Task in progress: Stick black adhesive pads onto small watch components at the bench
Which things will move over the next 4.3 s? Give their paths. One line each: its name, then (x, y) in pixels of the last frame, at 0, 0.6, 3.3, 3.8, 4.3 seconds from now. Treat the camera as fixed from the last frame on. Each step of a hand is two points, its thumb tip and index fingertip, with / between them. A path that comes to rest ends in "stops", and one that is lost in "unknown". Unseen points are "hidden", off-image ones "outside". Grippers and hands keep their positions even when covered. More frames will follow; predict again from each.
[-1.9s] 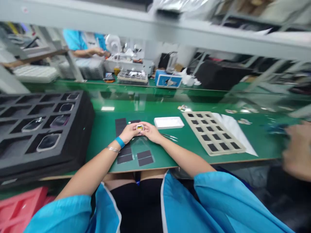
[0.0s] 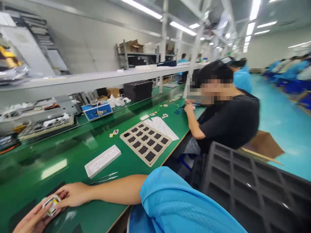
white watch component with yellow battery: (52, 205) outside hidden hidden hidden
white watch component with yellow battery: (115, 132) (115, 132) (56, 200) (58, 200) (58, 197)
left hand: (50, 204)/(53, 195) outside unknown
right hand: (55, 192)/(55, 189) (54, 215)/(51, 205) (64, 202)/(65, 200) (65, 200)/(66, 200) (68, 197)/(67, 198)

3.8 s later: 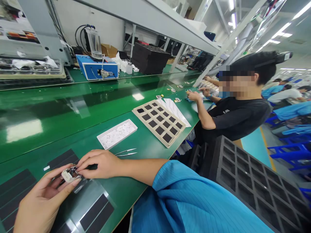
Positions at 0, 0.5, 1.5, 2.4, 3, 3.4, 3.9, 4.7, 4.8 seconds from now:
white watch component with yellow battery: (71, 174) (73, 169) (71, 170) (46, 168) (72, 171) (73, 175) (57, 175) (58, 175) (60, 174)
right hand: (78, 172)/(78, 173) (80, 170)/(80, 171) (78, 167)/(79, 165) (58, 180)/(64, 165) (62, 169)/(56, 166) (65, 170)/(53, 171) (76, 172)/(74, 175) (65, 176)/(69, 176) (63, 176)/(69, 174)

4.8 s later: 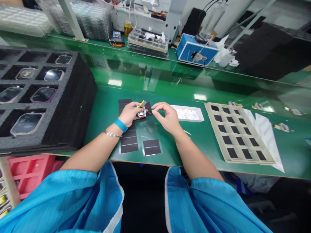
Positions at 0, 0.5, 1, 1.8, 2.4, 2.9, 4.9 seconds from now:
white watch component with yellow battery: (142, 112) (145, 116) (145, 116) (147, 116) (146, 112) (148, 113) hidden
small black adhesive pad: (150, 110) (148, 114) (146, 116) hidden hidden hidden hidden
left hand: (144, 110)/(143, 106) (150, 113)/(149, 110) (149, 113)/(148, 110) (151, 117)/(150, 113) (149, 112)/(150, 107) (153, 114)/(152, 109) unknown
right hand: (152, 112)/(154, 113) (148, 116)/(152, 114) (147, 116)/(149, 116) (150, 110)/(149, 111) (147, 115)/(146, 106) (146, 117)/(146, 105) (220, 92)/(217, 87)

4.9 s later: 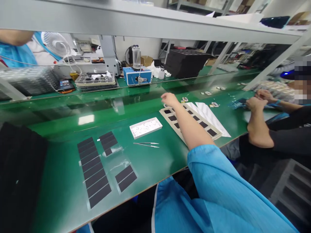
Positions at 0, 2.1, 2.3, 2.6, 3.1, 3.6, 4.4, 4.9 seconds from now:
white watch component with yellow battery: hidden (111, 140) (111, 141) (105, 144) (101, 145) (104, 147) (98, 147) (97, 147)
right hand: (163, 101)/(160, 98) (114, 144)/(118, 137) (112, 145)/(117, 137) (110, 146)/(117, 137) (111, 141)/(111, 137) (112, 140)/(111, 142) (111, 145)/(109, 145) (111, 146)/(110, 146)

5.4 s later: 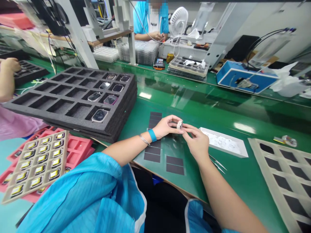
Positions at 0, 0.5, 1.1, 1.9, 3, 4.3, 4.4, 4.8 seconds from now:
white watch component with yellow battery: (180, 125) (180, 123) (181, 127) (182, 127) (169, 125) (174, 130) stops
left hand: (185, 134)/(181, 122) (183, 127)/(181, 119) (184, 130)/(182, 121) (182, 129)/(182, 121) (172, 124)/(173, 122) (177, 129)/(178, 127) (178, 130)/(178, 128) (179, 131)/(179, 130)
right hand: (182, 130)/(180, 130) (208, 128)/(204, 128) (185, 128)/(186, 128) (193, 133)/(191, 127) (173, 132)/(170, 133) (179, 132)/(181, 133) (178, 133)/(181, 134) (177, 134)/(183, 130)

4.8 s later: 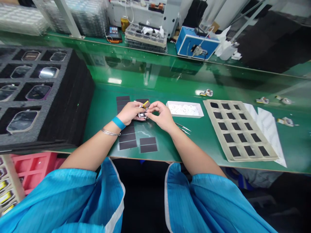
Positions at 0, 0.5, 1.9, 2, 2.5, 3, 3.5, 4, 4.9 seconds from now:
small black adhesive pad: (145, 112) (145, 113) (154, 104) (153, 104) (154, 103) (157, 103) (147, 113) (147, 113) (145, 115)
left hand: (147, 111)/(147, 109) (146, 110)/(147, 109) (154, 112)/(152, 105) (154, 112)/(151, 106) (154, 112)/(150, 106) (152, 111)/(151, 105) (149, 110)/(150, 108) (149, 110)/(149, 108) (147, 110)/(147, 109)
right hand: (145, 114)/(150, 109) (146, 114)/(150, 108) (155, 106)/(158, 100) (154, 106)/(157, 101) (154, 105)/(159, 101) (156, 103)/(162, 99) (146, 115)/(152, 108) (147, 114)/(150, 110) (146, 107)/(146, 107)

